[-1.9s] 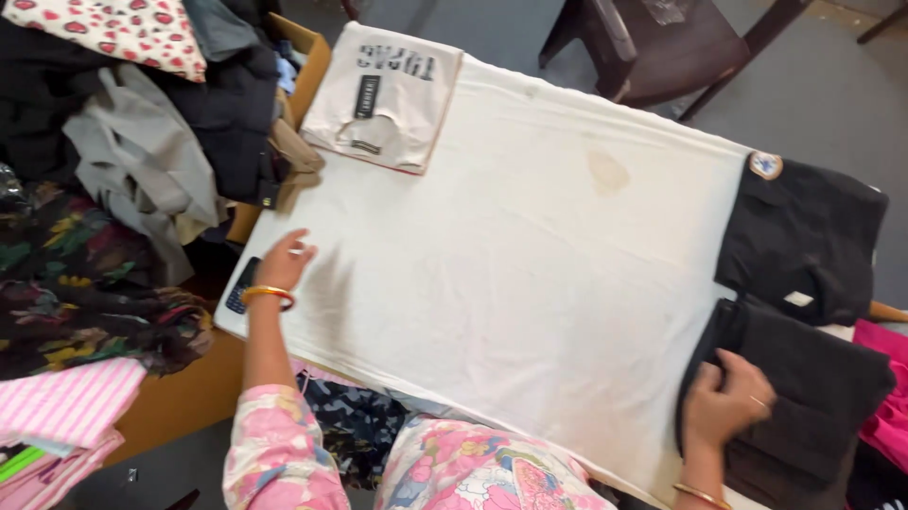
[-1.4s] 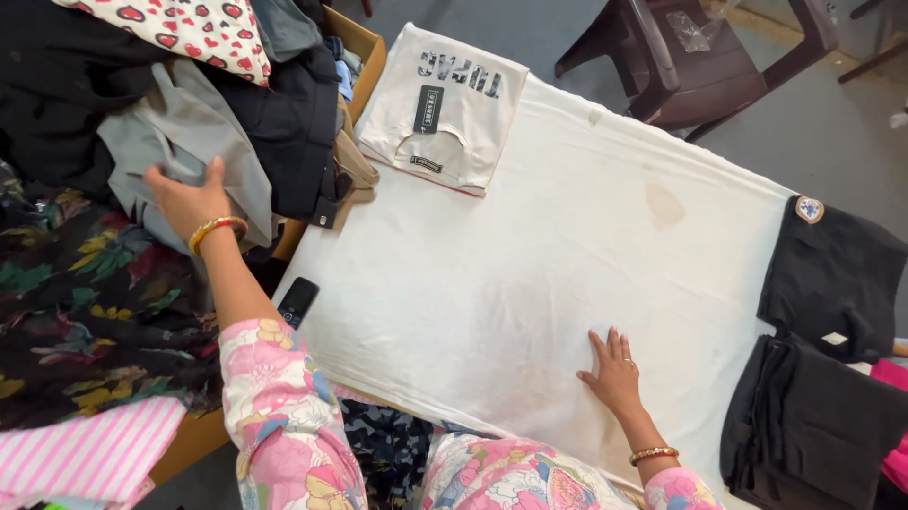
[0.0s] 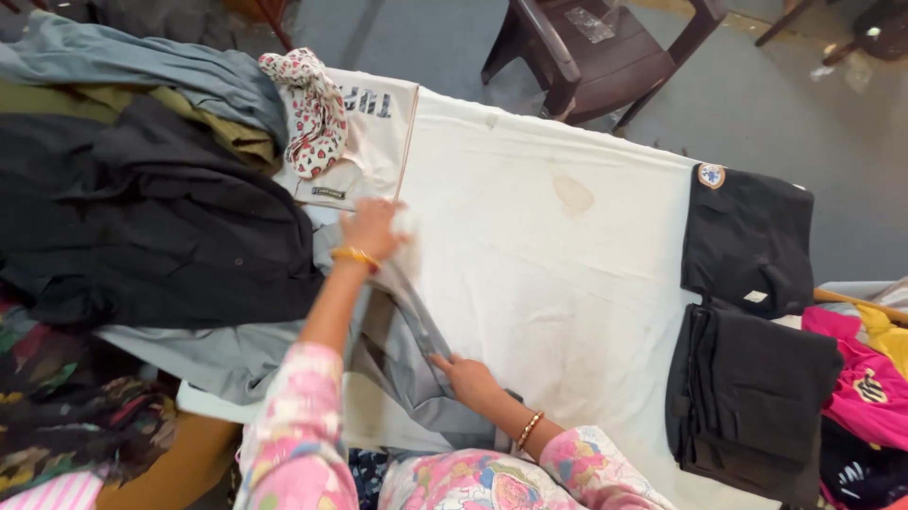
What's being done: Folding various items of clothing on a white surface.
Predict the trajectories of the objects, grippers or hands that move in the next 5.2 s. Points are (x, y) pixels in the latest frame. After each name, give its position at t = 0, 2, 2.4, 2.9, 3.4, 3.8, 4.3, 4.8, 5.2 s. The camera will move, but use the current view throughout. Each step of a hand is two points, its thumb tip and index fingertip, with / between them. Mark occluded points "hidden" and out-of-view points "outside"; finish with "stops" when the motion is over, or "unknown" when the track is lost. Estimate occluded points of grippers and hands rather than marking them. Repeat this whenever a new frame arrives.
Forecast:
grey trousers: (390, 347) (426, 322) (472, 322) (533, 341) (541, 316) (567, 205) (463, 273) (455, 267) (450, 304)
white cloth with red heart print: (312, 116) outside outside stops
black garment with white lettering: (156, 220) (53, 121) (120, 320) stops
left hand: (412, 243)/(407, 211) (99, 156)/(89, 146) (389, 282)/(363, 257) (476, 340)/(460, 312) (473, 261)/(461, 246) (457, 151)/(462, 136) (372, 286)/(374, 281) (439, 351)/(408, 309) (388, 389)/(390, 363)
right hand: (458, 383)/(435, 358) (546, 343)/(542, 314) (656, 325)/(651, 302) (531, 302)/(526, 268) (676, 230)/(699, 217) (731, 332)/(739, 340) (501, 368)/(489, 361) (609, 294)/(629, 279) (661, 313)/(645, 300)

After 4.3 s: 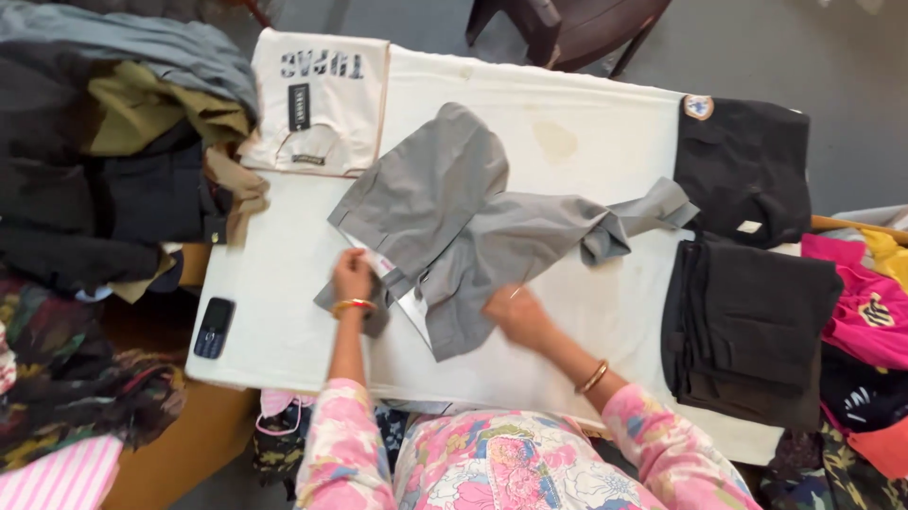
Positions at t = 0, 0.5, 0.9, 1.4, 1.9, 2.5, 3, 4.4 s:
grey trousers: (454, 234) (445, 229) (444, 263) (452, 264) (449, 272) (501, 226) (526, 256) (488, 253)
left hand: (366, 257)/(367, 253) (439, 310)/(403, 273) (395, 354)/(394, 329) (396, 267)/(377, 264) (438, 372)/(444, 370) (341, 255)/(348, 258) (420, 253)/(403, 242) (381, 336)/(351, 300)
right hand: (500, 317)/(487, 311) (603, 238)/(621, 221) (653, 243)/(636, 233) (530, 239)/(516, 216) (412, 202)/(415, 157) (639, 175)/(646, 166) (618, 255)/(655, 234) (806, 248)/(806, 246)

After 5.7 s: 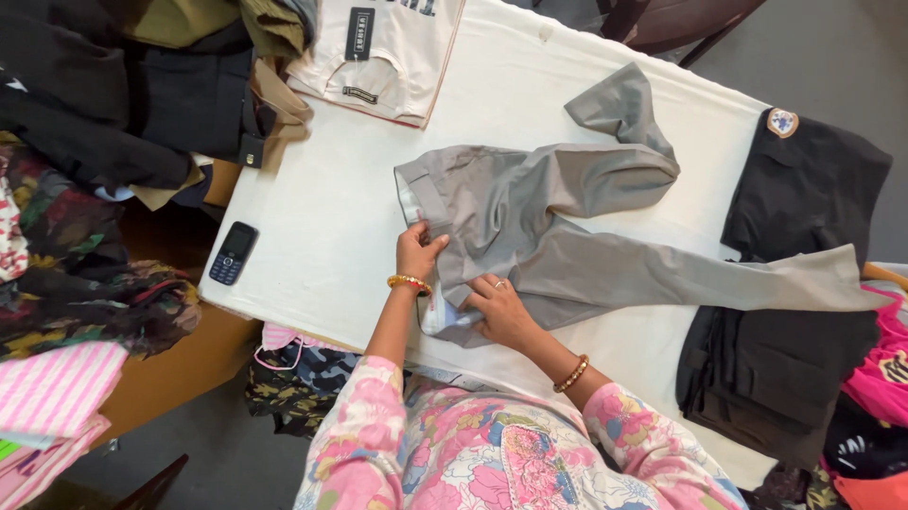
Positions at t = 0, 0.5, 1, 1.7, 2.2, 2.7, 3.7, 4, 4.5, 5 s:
grey trousers: (546, 241) (551, 249) (562, 252) (470, 261) (444, 268) (427, 240) (460, 251) (453, 247) (467, 246) (460, 264)
left hand: (446, 239)/(437, 233) (445, 260)/(430, 210) (456, 288)/(465, 233) (304, 263)/(291, 261) (220, 320)/(218, 310) (176, 311)/(169, 309) (179, 290)/(199, 289) (187, 281)/(217, 286) (185, 298)/(212, 301) (195, 300)/(200, 292)
right hand: (478, 323)/(468, 305) (484, 311)/(473, 291) (487, 292)/(487, 265) (555, 279)/(558, 241) (611, 182)/(611, 153) (651, 113)/(645, 108) (697, 254)/(710, 256) (678, 246)/(691, 248) (692, 226)/(703, 234) (661, 311)/(684, 303)

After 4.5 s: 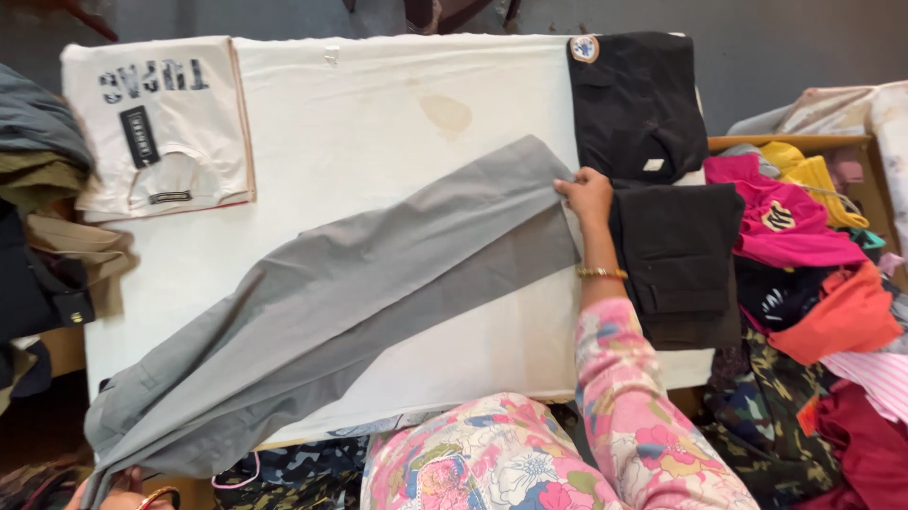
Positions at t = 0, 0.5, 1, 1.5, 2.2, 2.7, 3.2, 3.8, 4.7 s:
grey trousers: (355, 297) (357, 316) (344, 323) (380, 162) (415, 237) (411, 242) (394, 271) (395, 287) (400, 290)
left hand: (84, 488)/(121, 471) (93, 487)/(98, 475) (64, 462)/(31, 468) (26, 308)/outside (199, 321)/(153, 317) (208, 336)/(168, 327) (163, 365)/(116, 351) (199, 328)/(156, 329) (173, 317)/(152, 317)
right hand: (555, 182)/(568, 185) (567, 267)/(583, 251) (637, 191)/(639, 194) (717, 127)/(718, 127) (653, 193)/(666, 189) (634, 217)/(646, 217) (633, 235)/(653, 231) (625, 259)/(637, 251) (660, 248)/(670, 244)

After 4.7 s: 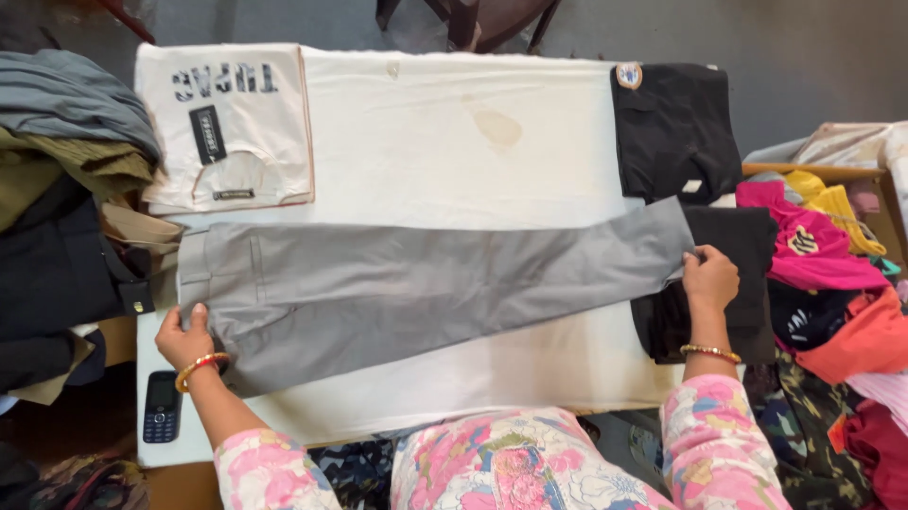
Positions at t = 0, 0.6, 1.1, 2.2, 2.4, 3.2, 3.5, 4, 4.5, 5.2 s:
grey trousers: (426, 286) (372, 308) (355, 309) (465, 289) (464, 291) (460, 290) (454, 296) (458, 291) (460, 280) (467, 281)
left hand: (203, 305)/(183, 304) (416, 298)/(426, 293) (413, 322)/(401, 291) (471, 326)/(450, 289) (493, 319)/(468, 276) (354, 309)/(342, 290) (318, 262)/(291, 251) (334, 244)/(306, 222) (362, 297)/(324, 269) (377, 325)/(357, 295)
right hand: (685, 253)/(695, 250) (531, 303)/(529, 295) (541, 299)/(554, 280) (601, 279)/(614, 265) (579, 288)/(604, 261) (548, 277)/(566, 254) (576, 260)/(609, 234) (582, 252)/(596, 253) (572, 277)/(591, 252) (585, 300)/(610, 272)

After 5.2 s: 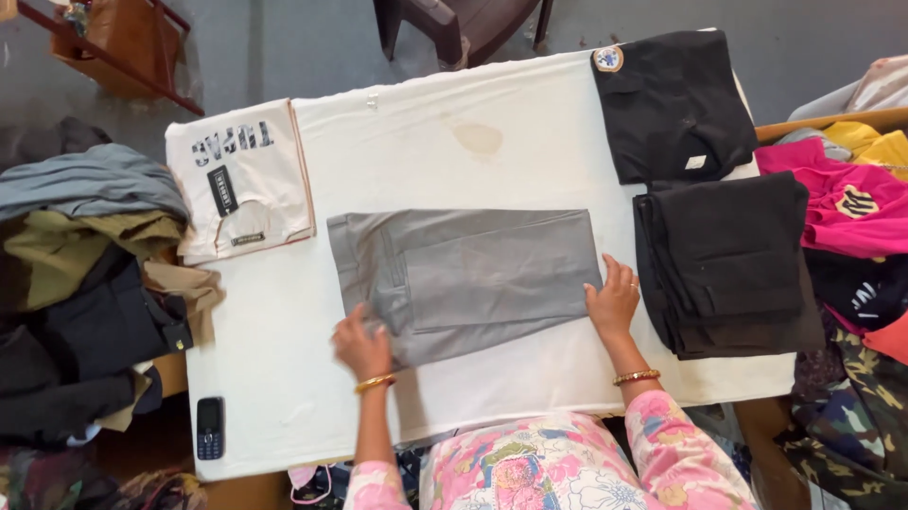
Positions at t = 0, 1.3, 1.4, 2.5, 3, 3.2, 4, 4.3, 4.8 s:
grey trousers: (461, 280) (452, 282) (449, 285) (443, 272) (457, 273) (457, 273) (410, 281) (414, 282) (406, 283)
left hand: (383, 330)/(361, 303) (369, 333)/(349, 323) (370, 339)/(348, 328) (478, 234)/(479, 224) (436, 198)/(436, 209) (404, 211)/(363, 198) (424, 298)/(449, 288) (444, 309)/(421, 290) (398, 307)/(380, 285)
right hand: (585, 286)/(604, 255) (521, 344)/(517, 304) (519, 344)/(515, 305) (528, 283)/(533, 251) (528, 285)/(532, 254) (527, 285)/(531, 254) (475, 312)/(478, 276) (445, 343)/(439, 303) (439, 344)/(431, 303)

